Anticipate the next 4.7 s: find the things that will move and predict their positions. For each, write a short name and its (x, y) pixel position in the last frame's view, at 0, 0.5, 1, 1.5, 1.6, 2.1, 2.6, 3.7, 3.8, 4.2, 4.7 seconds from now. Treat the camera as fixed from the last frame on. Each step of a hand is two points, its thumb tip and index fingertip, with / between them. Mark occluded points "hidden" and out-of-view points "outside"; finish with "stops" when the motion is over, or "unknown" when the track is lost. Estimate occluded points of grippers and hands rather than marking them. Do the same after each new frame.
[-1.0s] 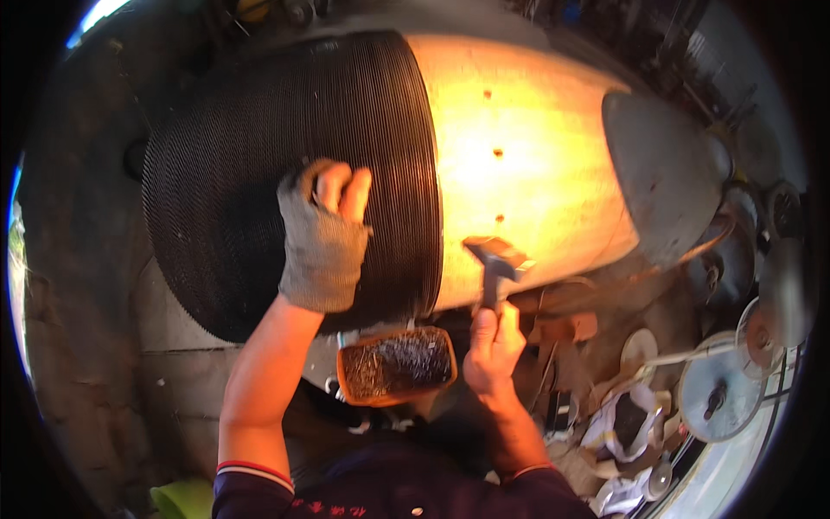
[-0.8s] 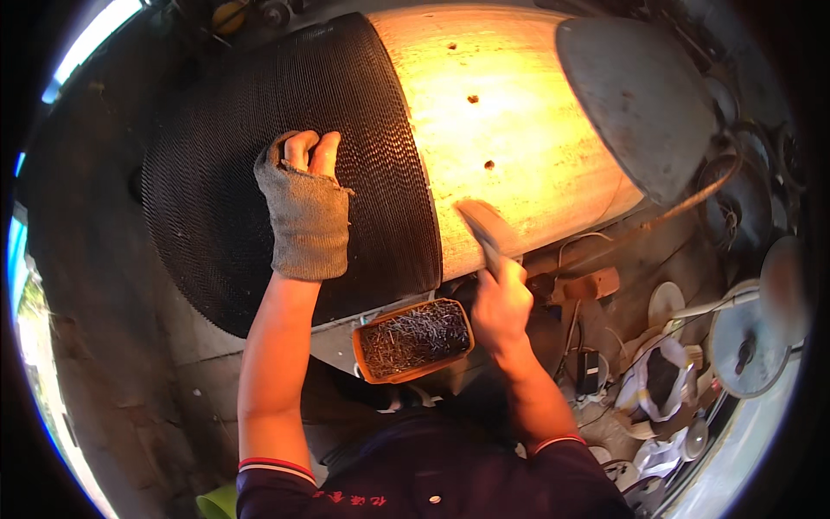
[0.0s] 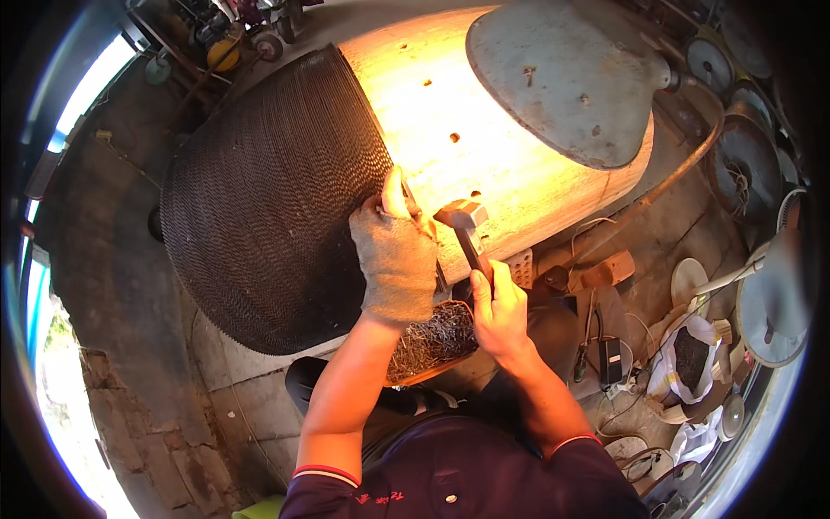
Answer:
metal hammer with dark handle: (467, 231) (462, 219) (459, 217) (535, 255) (494, 226) (505, 242) (525, 242) (478, 260) (477, 259) (468, 243) (471, 237)
left hand: (410, 215)/(394, 172) (423, 227)/(383, 181) (449, 355)/(444, 345) (446, 357)/(442, 349) (449, 362)/(443, 352) (460, 355)/(454, 345) (376, 262)/(369, 255) (382, 227)/(377, 197) (409, 238)/(409, 209) (412, 229)/(400, 188) (414, 228)/(401, 184)
right hand: (475, 274)/(480, 267) (474, 265)/(483, 260) (479, 265)/(487, 251) (492, 280)/(496, 266) (486, 272)/(491, 255) (496, 284)/(497, 277) (482, 269)/(490, 263) (480, 298)/(486, 292) (479, 296)/(485, 290) (475, 283)/(480, 273) (477, 277)/(482, 266)

